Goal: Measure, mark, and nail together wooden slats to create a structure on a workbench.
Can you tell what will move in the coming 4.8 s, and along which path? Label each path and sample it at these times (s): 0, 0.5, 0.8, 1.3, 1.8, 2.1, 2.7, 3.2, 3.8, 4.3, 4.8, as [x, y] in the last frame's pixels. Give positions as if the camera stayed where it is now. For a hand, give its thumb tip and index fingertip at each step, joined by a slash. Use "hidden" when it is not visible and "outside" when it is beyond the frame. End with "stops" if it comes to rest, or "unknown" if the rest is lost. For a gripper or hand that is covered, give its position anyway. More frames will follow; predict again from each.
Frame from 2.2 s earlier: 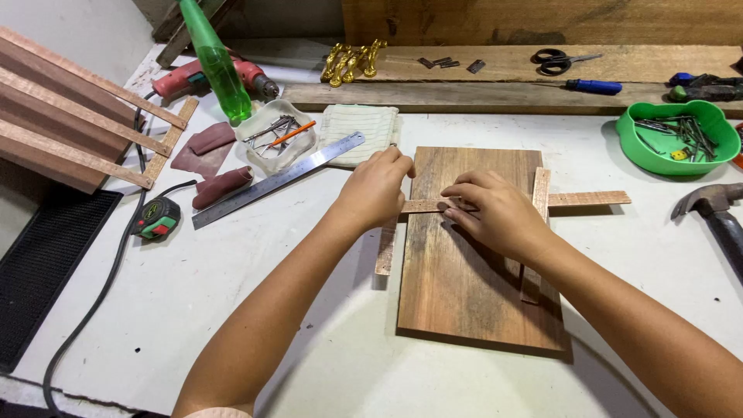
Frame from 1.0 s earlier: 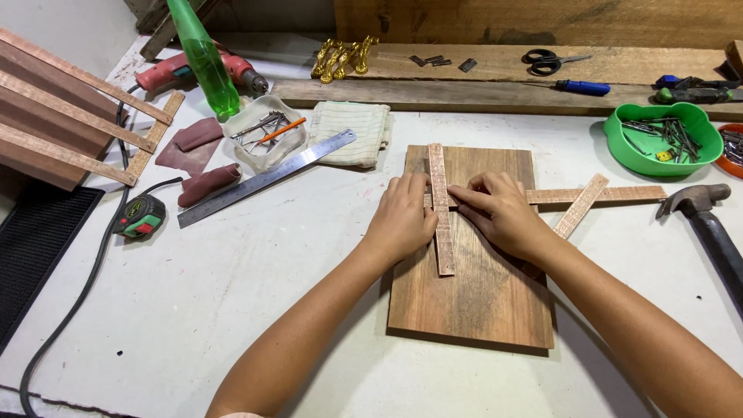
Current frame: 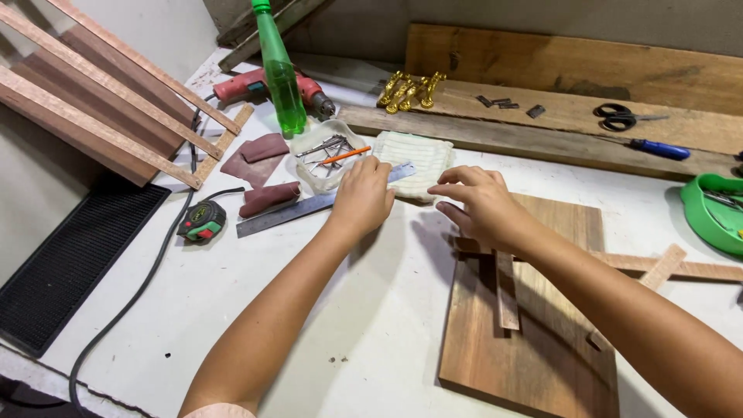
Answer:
steel ruler: [325, 200] [333, 201] [370, 201] [469, 194] [511, 178] [525, 165] [529, 152] [544, 144] [525, 159] [575, 156] [538, 136]
left hand: [391, 192]/[387, 172] [389, 190]/[389, 163] [434, 200]/[441, 168] [496, 217]/[504, 177] [503, 204]/[531, 190] [511, 191]/[513, 154] [519, 202]/[513, 145] [527, 207]/[510, 137] [507, 163]/[516, 129] [529, 185]/[527, 185] [525, 181]/[518, 177]
right hand: [440, 210]/[430, 194] [417, 190]/[410, 170] [458, 189]/[458, 162] [550, 224]/[543, 204] [553, 244]/[541, 248] [555, 240]/[543, 242] [544, 232]/[533, 233] [557, 200]/[549, 166] [607, 193]/[584, 175] [596, 167]/[612, 169] [530, 214]/[522, 220]

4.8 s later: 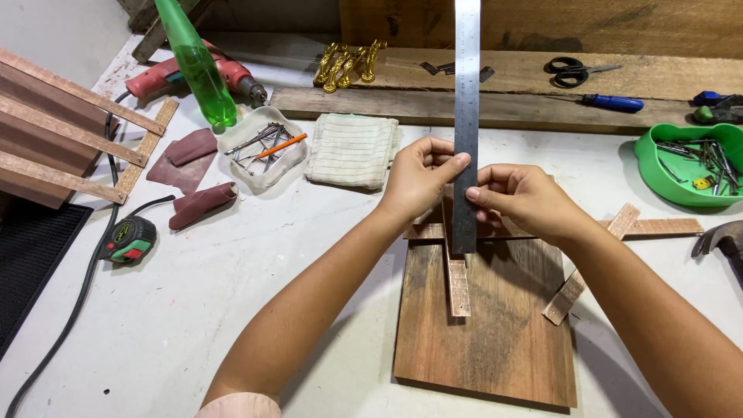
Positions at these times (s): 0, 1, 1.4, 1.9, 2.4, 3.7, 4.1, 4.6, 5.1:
steel ruler: [467, 110] [465, 122] [480, 104] [492, 93] [491, 91] [454, 136] [457, 132] [452, 128] [463, 108]
left hand: [465, 158]/[460, 153] [454, 219]/[442, 172] [455, 200]/[450, 140] [448, 197]/[445, 138] [441, 201]/[432, 149] [440, 218]/[430, 166] [441, 218]/[432, 166] [439, 219]/[431, 163] [441, 216]/[437, 153]
right hand: [472, 194]/[467, 200] [475, 182]/[469, 187] [484, 164]/[476, 163] [487, 151]/[482, 150] [482, 153]/[478, 152] [460, 182]/[455, 187] [460, 181]/[454, 183] [457, 185]/[452, 186] [467, 175]/[461, 173]

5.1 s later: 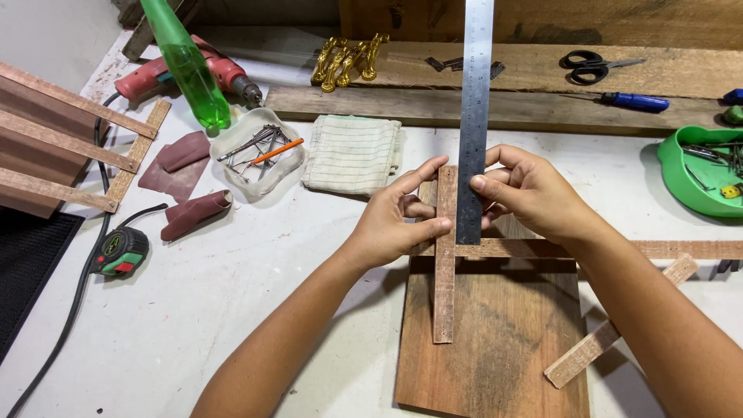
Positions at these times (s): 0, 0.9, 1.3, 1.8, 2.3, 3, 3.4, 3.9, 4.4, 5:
steel ruler: [474, 107] [475, 101] [475, 99] [476, 99] [477, 109] [528, 149] [626, 171] outside [668, 151] [555, 138]
cross of joined wooden slats: [532, 248] [533, 244] [532, 244] [533, 244] [500, 259] [424, 275] stops
short wooden slat: [619, 322] [619, 322] [619, 322] [619, 322] [619, 322] [619, 322] [619, 322] [625, 344] [571, 312] [509, 304]
left hand: [449, 226]/[445, 157] [448, 222]/[445, 150] [448, 221]/[446, 151] [449, 220]/[446, 148] [421, 225]/[421, 164] [457, 258]/[462, 226] [612, 326]/[588, 314] [654, 346]/[637, 330] [591, 306]/[573, 325] [520, 294]/[502, 312]
right hand: [478, 181]/[472, 177] [479, 169]/[471, 169] [479, 167]/[474, 166] [478, 167]/[474, 165] [481, 179]/[478, 184] [531, 220]/[530, 224] [630, 248]/[618, 248] [739, 278]/[722, 278] [657, 230]/[639, 228] [556, 214]/[548, 207]

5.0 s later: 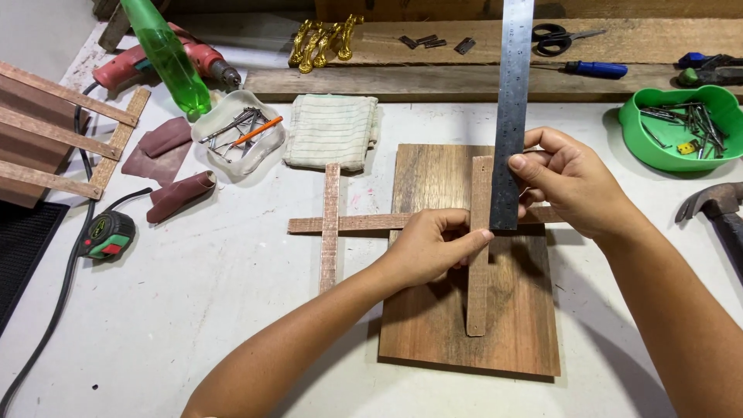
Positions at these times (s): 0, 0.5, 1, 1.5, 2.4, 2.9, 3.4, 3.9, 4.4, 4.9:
steel ruler: [512, 91] [511, 98] [512, 101] [502, 113] [477, 161] [489, 163] [486, 166] [487, 161] stops
short wooden slat: [478, 246] [481, 248] [483, 250] [477, 257] [466, 264] [473, 272] [473, 278] stops
left hand: [487, 233]/[473, 253] [491, 233]/[481, 252] [493, 235]/[481, 254] [486, 239]/[480, 256] [473, 253]/[448, 233] [475, 270]/[473, 216] [476, 278]/[471, 221] [478, 281]/[472, 224] stops
right hand: [516, 160]/[510, 157] [519, 167]/[512, 163] [521, 172]/[514, 167] [510, 184]/[507, 180] [491, 216]/[489, 199] [493, 217]/[508, 177] [492, 252]/[506, 185] [492, 278]/[497, 193] stops

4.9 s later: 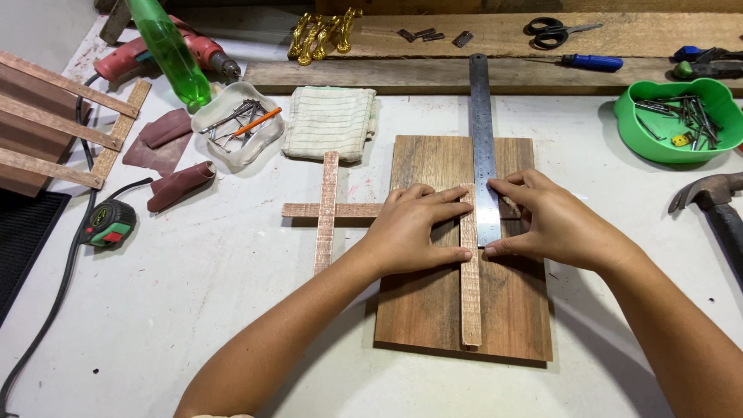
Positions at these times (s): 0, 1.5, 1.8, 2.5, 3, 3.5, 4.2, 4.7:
orange pencil: [255, 122] [252, 105] [270, 99] [520, 198] [547, 225] [537, 231] [539, 201] [533, 187]
short wooden slat: [469, 265] [475, 246] [475, 246] [475, 246] [472, 257] [477, 260] [478, 267] [478, 267]
left hand: [470, 263]/[468, 208] [251, 114]/[258, 109] [264, 108]/[270, 98] [483, 235]/[487, 211] [481, 266]/[480, 225] [483, 267]/[482, 230] [484, 188]/[507, 170] [488, 168]/[511, 158]
right hand: [483, 260]/[488, 181] [270, 106]/[261, 99] [290, 100]/[284, 92] [537, 184]/[516, 191] [515, 231]/[509, 228] [499, 241]/[504, 241] [498, 213]/[512, 197] [489, 211]/[521, 179]

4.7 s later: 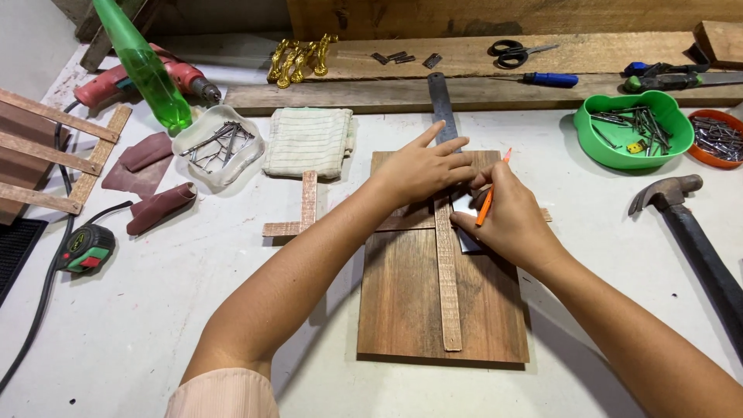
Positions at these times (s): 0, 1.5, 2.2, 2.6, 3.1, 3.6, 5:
steel ruler: [452, 159] [397, 270] [396, 268] stops
orange pencil: [492, 193] [509, 268] [507, 267] [505, 263] [507, 269] [509, 266] [495, 238]
left hand: [454, 176]/[474, 167] [424, 285]/[427, 264] [426, 285]/[426, 268] [423, 279]/[428, 263] [422, 280]/[424, 265] [431, 286]/[439, 267] [421, 286]/[440, 268]
right hand: [453, 216]/[481, 186] [487, 289]/[496, 271] [488, 289]/[495, 271] [487, 285]/[489, 267] [491, 286]/[493, 274] [490, 286]/[482, 270] [463, 252]/[476, 251]

